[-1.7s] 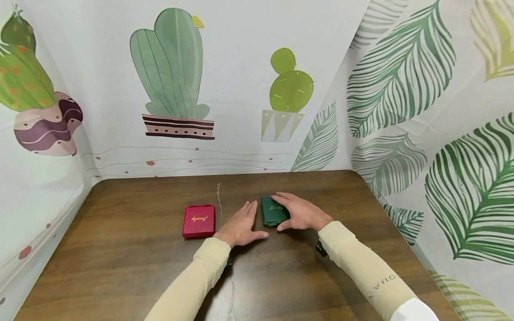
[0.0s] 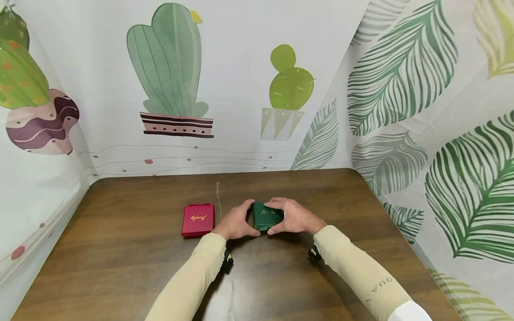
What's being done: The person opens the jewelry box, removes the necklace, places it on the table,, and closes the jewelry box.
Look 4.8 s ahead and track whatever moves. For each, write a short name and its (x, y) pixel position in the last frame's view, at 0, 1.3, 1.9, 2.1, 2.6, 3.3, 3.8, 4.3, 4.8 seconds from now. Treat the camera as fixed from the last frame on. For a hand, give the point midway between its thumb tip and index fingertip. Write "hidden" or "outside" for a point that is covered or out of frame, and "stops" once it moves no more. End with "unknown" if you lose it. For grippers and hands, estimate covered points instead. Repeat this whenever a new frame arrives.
left hand: (260, 218) (261, 219) (259, 217) (260, 218) (260, 217) (260, 218) (260, 216) (258, 212) (258, 208)

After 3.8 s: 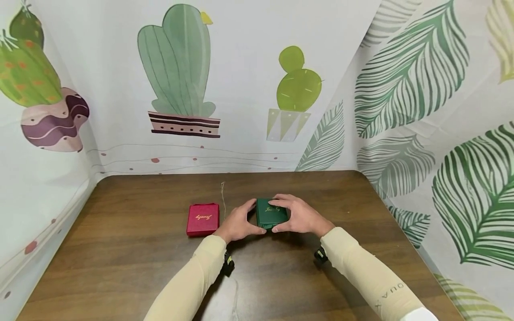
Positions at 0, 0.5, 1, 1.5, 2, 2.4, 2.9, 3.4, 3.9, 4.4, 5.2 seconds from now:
green jewelry box lid: (271, 211) (272, 210) (272, 205) (272, 202) (271, 200) (270, 200) (272, 198) (276, 198) (280, 196) (285, 195) (297, 193)
green jewelry box base: (269, 226) (269, 225) (269, 220) (269, 218) (267, 216) (267, 216) (267, 216) (264, 213) (261, 208) (263, 205) (265, 203)
left hand: (265, 216) (263, 213) (263, 208) (262, 205) (263, 202) (263, 202) (262, 201) (264, 204) (262, 204) stops
right hand: (272, 217) (272, 214) (272, 210) (272, 208) (270, 206) (270, 207) (272, 205) (277, 203) (280, 201) (286, 201) (299, 197)

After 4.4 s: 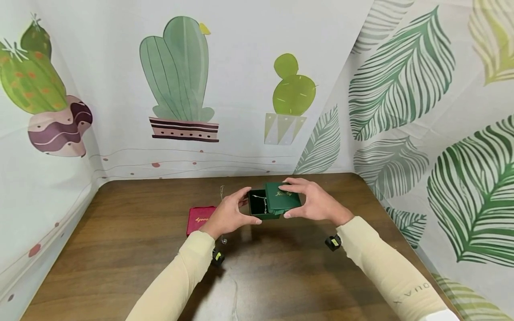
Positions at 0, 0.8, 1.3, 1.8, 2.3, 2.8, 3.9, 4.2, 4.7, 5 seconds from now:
green jewelry box lid: (283, 196) (294, 194) (299, 194) (301, 194) (302, 196) (300, 196) stops
green jewelry box base: (261, 206) (263, 204) (265, 203) (266, 205) (263, 209) (260, 213) (258, 218) stops
black foam insert: (258, 202) (263, 202) (265, 201) (266, 203) (263, 208) (260, 212) (258, 217) stops
silver pendant necklace: (263, 200) (265, 199) (267, 197) (268, 200) (265, 205) (262, 209) (260, 214) stops
left hand: (258, 205) (256, 205) (258, 204) (260, 206) (257, 210) (254, 214) (253, 218) stops
right hand: (284, 202) (296, 198) (301, 198) (303, 199) (302, 201) stops

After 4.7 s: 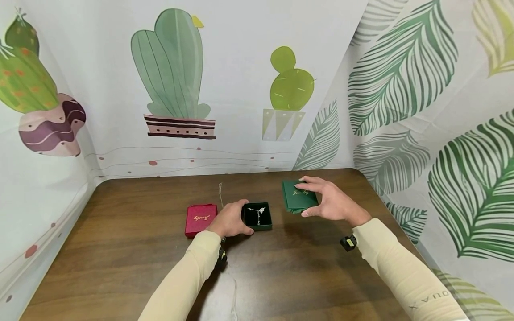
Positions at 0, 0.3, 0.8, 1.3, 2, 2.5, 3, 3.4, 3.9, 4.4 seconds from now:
green jewelry box lid: (300, 195) (300, 197) (301, 199) (304, 200) (304, 208) (301, 210) (300, 213) (303, 214) stops
right hand: (302, 200) (301, 202) (301, 203) (302, 206) (302, 212) (299, 215) (299, 218) (299, 217) (296, 214) (284, 211)

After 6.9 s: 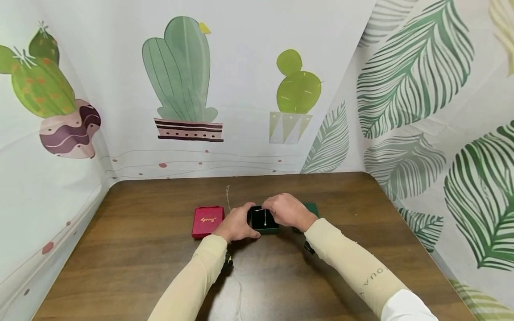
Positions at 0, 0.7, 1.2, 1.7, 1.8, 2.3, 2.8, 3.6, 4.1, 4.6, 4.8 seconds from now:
black foam insert: (262, 218) (262, 218) (262, 218) (262, 218) (262, 218) (262, 218) (262, 218) (266, 216) (265, 211) stops
left hand: (260, 221) (260, 220) (260, 218) (260, 219) (261, 220) (261, 220) (261, 221) (261, 221) (264, 224) (259, 213) (259, 208)
right hand: (269, 211) (268, 208) (269, 209) (269, 211) (269, 212) (271, 216) (274, 209) (274, 207) (274, 201) (278, 198) (277, 198)

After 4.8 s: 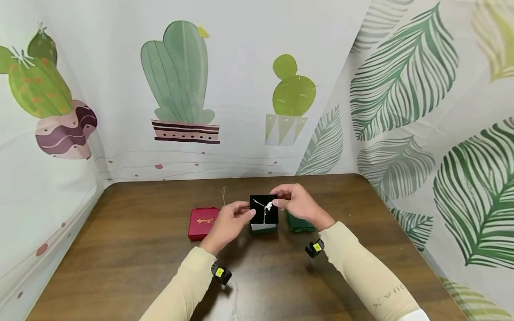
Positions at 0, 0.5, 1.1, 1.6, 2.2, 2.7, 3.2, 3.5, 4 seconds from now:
black foam insert: (264, 210) (262, 209) (262, 209) (263, 208) (266, 212) (266, 217) (268, 224) (268, 230) (269, 237)
silver pendant necklace: (267, 207) (265, 205) (266, 207) (265, 202) (264, 195) (267, 187) (268, 181) (269, 180) (271, 177)
left hand: (256, 209) (258, 210) (261, 208) (260, 208) (262, 214) (263, 219) (263, 227) (261, 233) (260, 239)
right hand: (273, 198) (269, 205) (270, 205) (268, 201) (271, 190) (272, 179) (272, 171) (273, 168) (274, 166)

